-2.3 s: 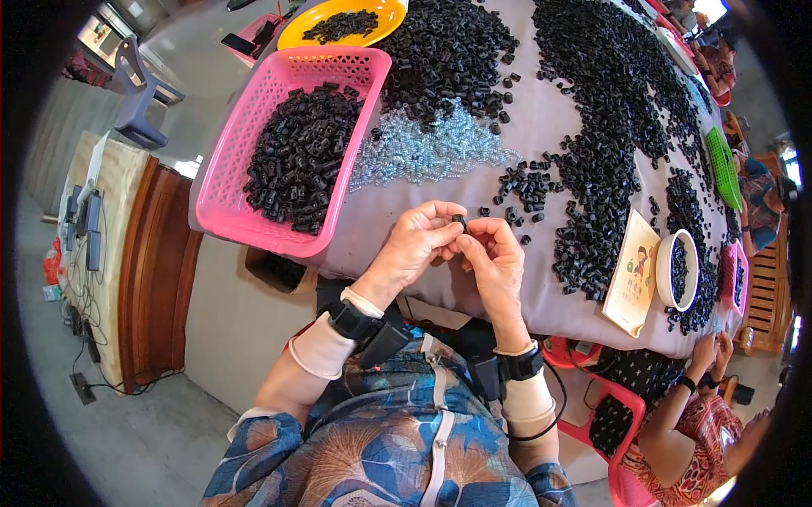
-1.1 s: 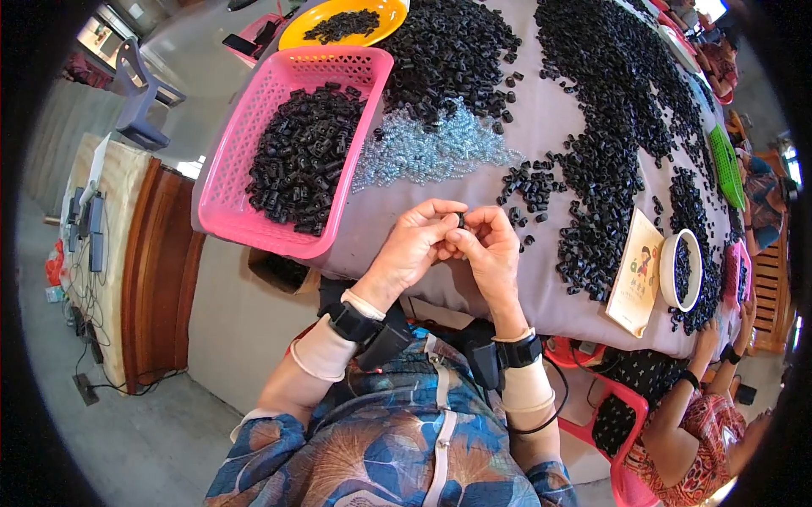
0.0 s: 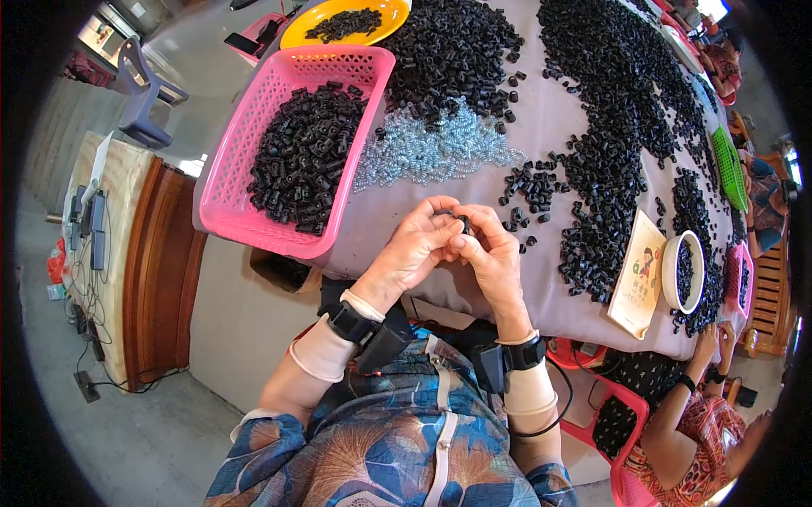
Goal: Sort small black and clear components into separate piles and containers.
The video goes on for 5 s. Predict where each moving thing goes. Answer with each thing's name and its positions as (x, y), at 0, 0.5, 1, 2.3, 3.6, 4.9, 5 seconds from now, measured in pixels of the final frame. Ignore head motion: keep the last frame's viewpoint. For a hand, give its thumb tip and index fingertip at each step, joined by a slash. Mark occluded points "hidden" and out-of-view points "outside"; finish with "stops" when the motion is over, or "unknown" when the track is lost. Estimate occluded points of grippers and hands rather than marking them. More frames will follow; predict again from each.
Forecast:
small black plastic shell: hidden hidden hidden (436, 203) (470, 228) (479, 229) (479, 229)
left hand: (453, 222)/(456, 204) (460, 229)/(460, 208) (330, 132)/(325, 123) (433, 208)/(436, 199) (466, 217)/(469, 213) (470, 222)/(473, 220) unknown
right hand: (453, 235)/(457, 213) (455, 233)/(456, 219) (491, 227)/(490, 218) (463, 193)/(461, 186) (482, 237)/(484, 231) (533, 245)/(534, 234) (533, 244)/(533, 233)

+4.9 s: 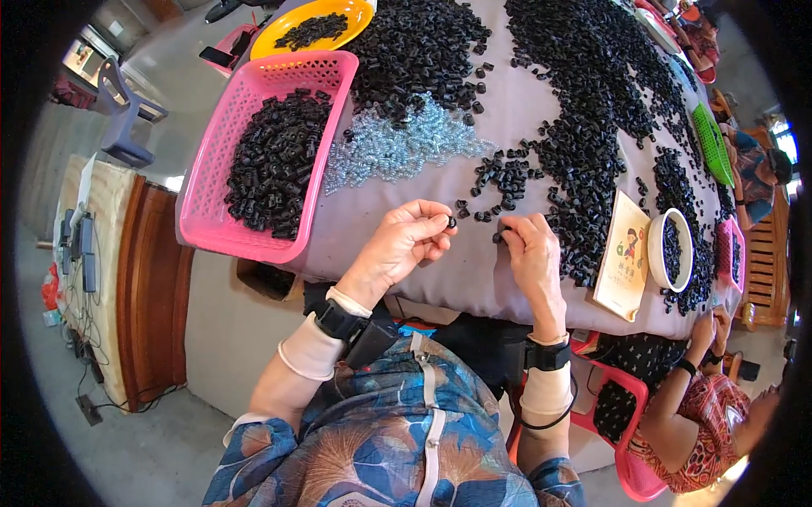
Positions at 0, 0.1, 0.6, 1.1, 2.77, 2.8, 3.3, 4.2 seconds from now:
small black plastic shell: (505, 228) (503, 229) (462, 224) (459, 227) hidden hidden hidden hidden
right hand: (510, 234)/(510, 223) (510, 234)/(509, 222) (461, 229)/(466, 222) (453, 235)/(462, 230) (443, 231)/(442, 223) (442, 230)/(442, 223) (458, 227)/(454, 212) (467, 232)/(463, 227)

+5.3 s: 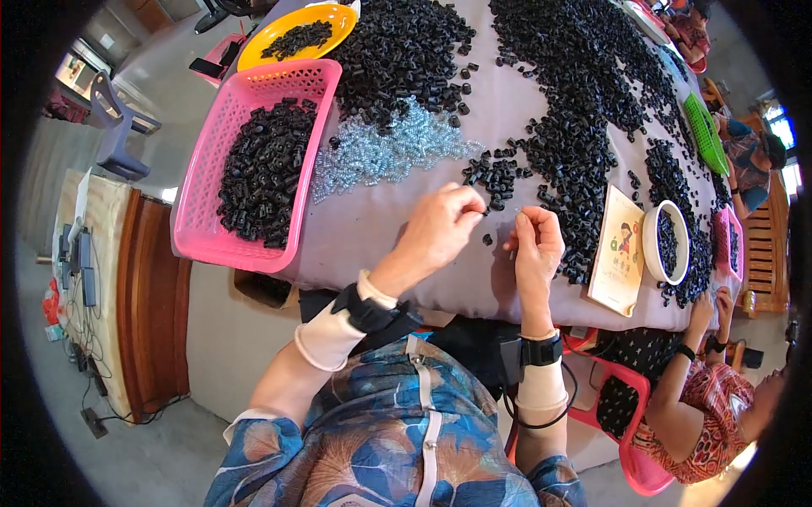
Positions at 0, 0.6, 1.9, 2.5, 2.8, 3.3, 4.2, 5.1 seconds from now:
small black plastic shell: hidden hidden (457, 216) (449, 222) (440, 212) (443, 218) (444, 219) (434, 219)
small black plastic shell: hidden hidden hidden hidden (475, 217) (471, 219) (448, 217) hidden
left hand: (474, 211)/(475, 211) (495, 196)/(496, 189) (456, 221)/(456, 204) (441, 224)/(446, 215) (435, 214)/(435, 211) (436, 219)/(442, 211) (437, 212)/(444, 208) (430, 214)/(433, 206)
right hand: (520, 216)/(521, 214) (512, 223)/(512, 219) (470, 225)/(471, 219) (455, 229)/(454, 219) (496, 208)/(492, 200) (481, 223)/(479, 214) (452, 226)/(453, 220) (430, 228)/(436, 211)

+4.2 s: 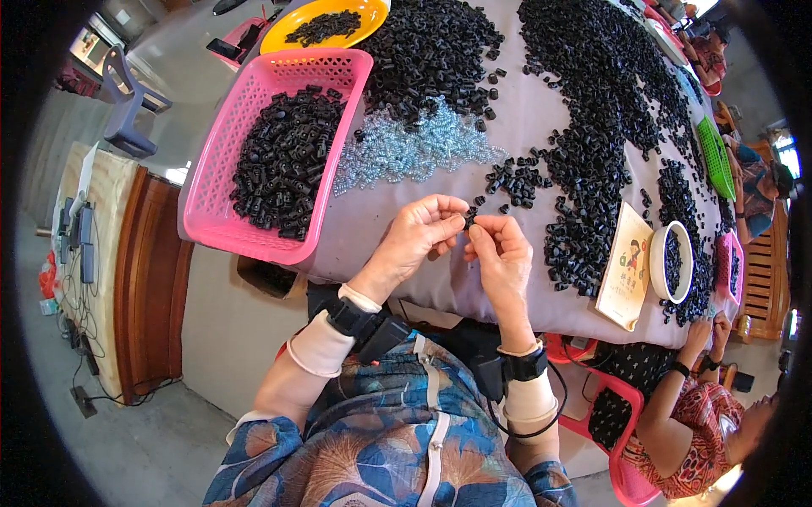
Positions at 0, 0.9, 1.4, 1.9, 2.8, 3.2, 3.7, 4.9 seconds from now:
left hand: (459, 214)/(466, 210) (453, 216)/(456, 208) (452, 219)/(451, 207) (455, 221)/(451, 208) (399, 180)/(396, 173) (399, 179)/(394, 180) (445, 209)/(441, 213) (498, 188)/(481, 180)
right hand: (473, 229)/(474, 224) (451, 230)/(458, 214) (447, 236)/(447, 215) (446, 234)/(444, 220) (461, 236)/(456, 233) (457, 237)/(453, 232) (464, 219)/(460, 212) (526, 216)/(527, 214)

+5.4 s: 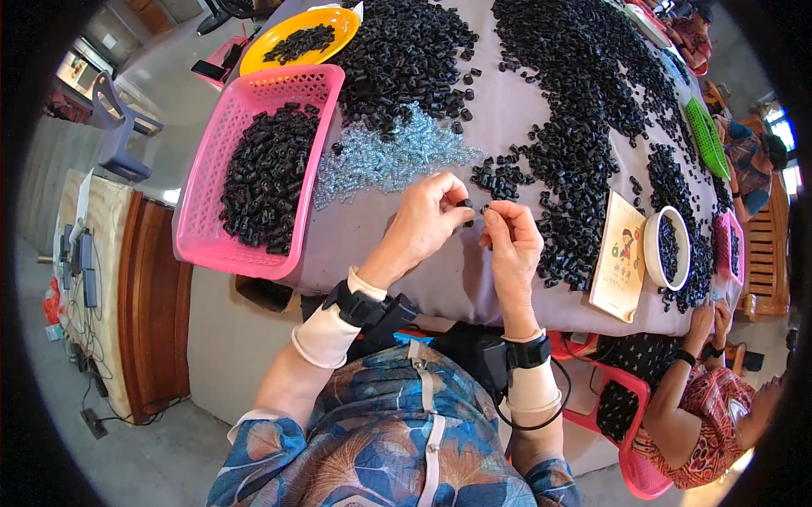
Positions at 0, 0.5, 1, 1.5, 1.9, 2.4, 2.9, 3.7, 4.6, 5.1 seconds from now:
small black plastic shell: (463, 204) (463, 221) (446, 240) (448, 238) (449, 236) (456, 233) (457, 231) (451, 239) (446, 232) hidden
small black plastic shell: hidden hidden (497, 242) (497, 242) (496, 242) (495, 243) (464, 231) (456, 243) hidden hidden
left hand: (471, 213)/(462, 203) (457, 216)/(458, 207) (442, 229)/(441, 229) (433, 227)/(433, 226) (440, 227)/(445, 226) (448, 227)/(453, 222) (448, 226)/(456, 221) (448, 234)/(455, 226) (438, 230)/(440, 218) (444, 227)/(442, 215)
right hand: (489, 213)/(490, 208) (472, 230)/(473, 225) (452, 247)/(455, 242) (443, 246)/(449, 243) (484, 234)/(487, 226) (499, 249)/(499, 233) (463, 240)/(469, 231) (446, 248)/(456, 238) (438, 242)/(436, 226) (448, 239)/(443, 220)

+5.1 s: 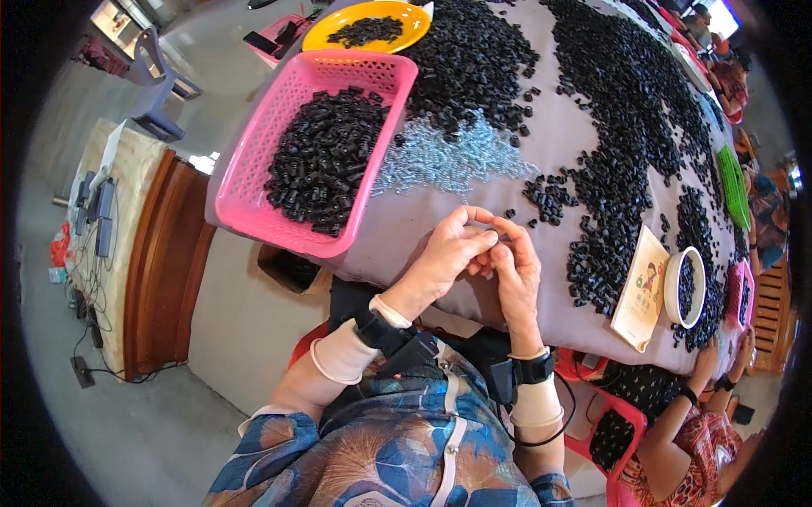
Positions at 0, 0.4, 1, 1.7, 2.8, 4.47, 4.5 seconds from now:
left hand: (494, 233)/(492, 221) (372, 119)/(334, 101) (462, 206)/(463, 201) (523, 207)/(523, 201) (531, 198)/(532, 190) (496, 233)/(506, 236) (495, 231)/(506, 235)
right hand: (495, 245)/(492, 226) (496, 241)/(490, 235) (492, 246)/(489, 239) (538, 242)/(535, 243) (528, 245)/(526, 245) (514, 248)/(514, 239) (515, 248)/(515, 238)

